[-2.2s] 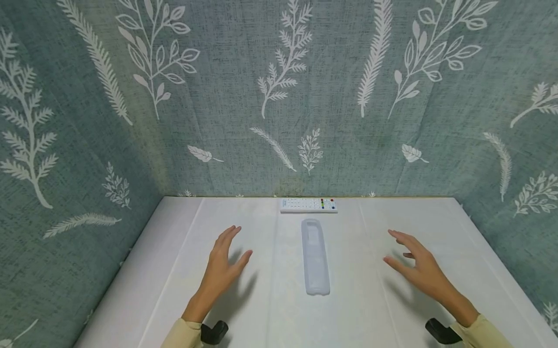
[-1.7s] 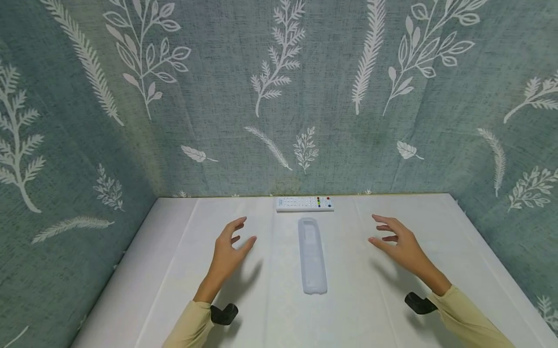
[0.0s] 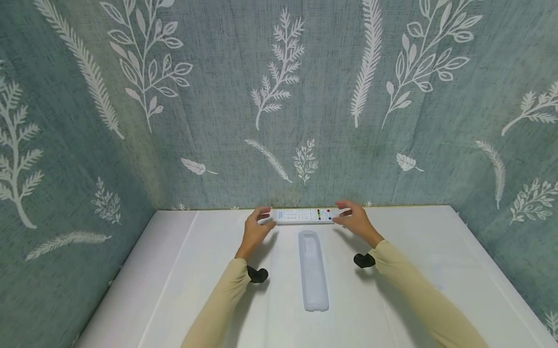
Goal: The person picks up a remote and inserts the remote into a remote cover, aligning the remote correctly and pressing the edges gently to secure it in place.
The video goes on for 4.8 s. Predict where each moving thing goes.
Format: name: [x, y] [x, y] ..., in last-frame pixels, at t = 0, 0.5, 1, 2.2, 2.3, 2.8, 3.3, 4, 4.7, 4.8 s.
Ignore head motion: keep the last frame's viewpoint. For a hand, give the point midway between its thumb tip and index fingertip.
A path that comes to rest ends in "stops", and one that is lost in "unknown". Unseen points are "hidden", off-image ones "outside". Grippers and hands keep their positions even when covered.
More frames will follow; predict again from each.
white remote control: [305, 216] [307, 215] [308, 215] [310, 214] [310, 214] [309, 217] [308, 220] [308, 222] [308, 226] [307, 227]
left hand: [266, 214] [273, 215] [274, 216] [276, 218] [276, 219] [276, 223] [276, 228] [278, 234] [278, 241] [279, 242]

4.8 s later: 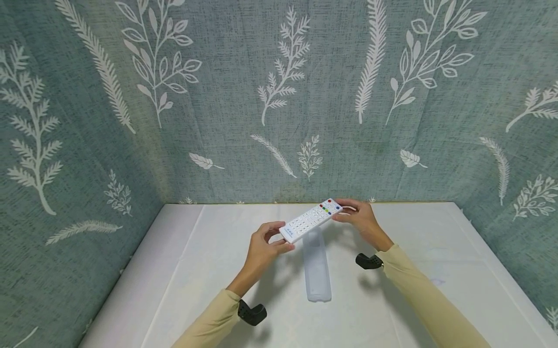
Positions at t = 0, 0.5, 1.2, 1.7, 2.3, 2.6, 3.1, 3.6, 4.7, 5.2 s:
white remote control: [311, 220] [312, 224] [313, 230] [315, 232] [314, 237] [315, 238] [314, 241] [315, 244] [315, 249] [314, 251]
left hand: [283, 235] [287, 240] [291, 248] [293, 252] [295, 257] [296, 259] [297, 262] [298, 269] [302, 272] [302, 267]
right hand: [327, 208] [327, 209] [325, 213] [324, 213] [321, 214] [320, 215] [319, 216] [317, 218] [314, 222] [312, 223]

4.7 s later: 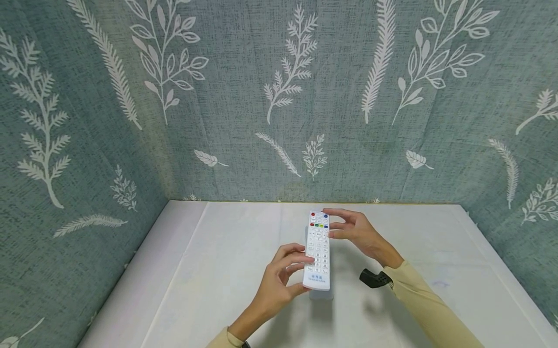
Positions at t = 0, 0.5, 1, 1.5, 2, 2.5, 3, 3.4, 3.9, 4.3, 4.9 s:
white remote control: [318, 248] [317, 251] [317, 250] [318, 248] [317, 249] [316, 238] [318, 225] [318, 221] [317, 215] [318, 211] [319, 206]
left hand: [306, 272] [305, 267] [305, 259] [305, 256] [306, 247] [309, 236] [308, 224] [306, 218] [305, 210] [305, 202] [303, 192]
right hand: [318, 222] [316, 223] [318, 221] [321, 223] [315, 238] [316, 235] [317, 231] [318, 229] [319, 224] [321, 219] [321, 213]

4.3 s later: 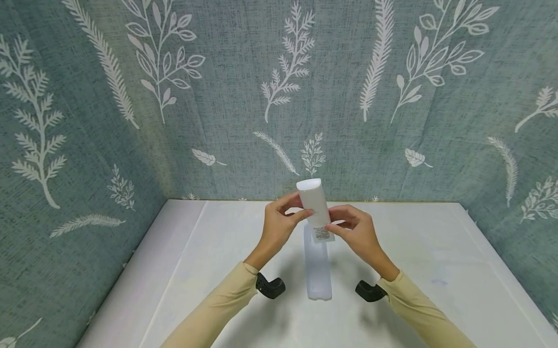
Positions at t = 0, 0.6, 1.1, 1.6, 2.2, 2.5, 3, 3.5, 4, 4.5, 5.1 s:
left hand: [303, 201] [301, 191] [300, 189] [301, 189] [302, 189] [302, 190] [301, 191] [300, 195] [300, 201] stops
right hand: [319, 218] [319, 212] [318, 210] [318, 210] [318, 210] [317, 211] [317, 213] [314, 215] [313, 217] [314, 219] [311, 236]

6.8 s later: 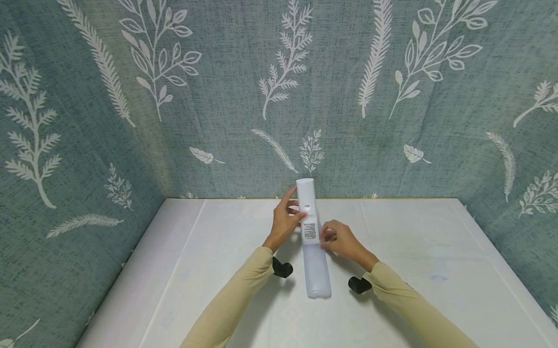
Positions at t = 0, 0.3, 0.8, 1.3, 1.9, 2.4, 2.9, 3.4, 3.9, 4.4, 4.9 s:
translucent silicone remote cover: [316, 259] [315, 260] [316, 259] [314, 260] [315, 263] [314, 265] [312, 268] stops
left hand: [294, 199] [291, 201] [296, 214] [297, 228] [298, 227] [297, 226] [294, 228] stops
right hand: [313, 240] [311, 227] [312, 226] [313, 227] [313, 227] [314, 228] [312, 229] [313, 229] [310, 229] stops

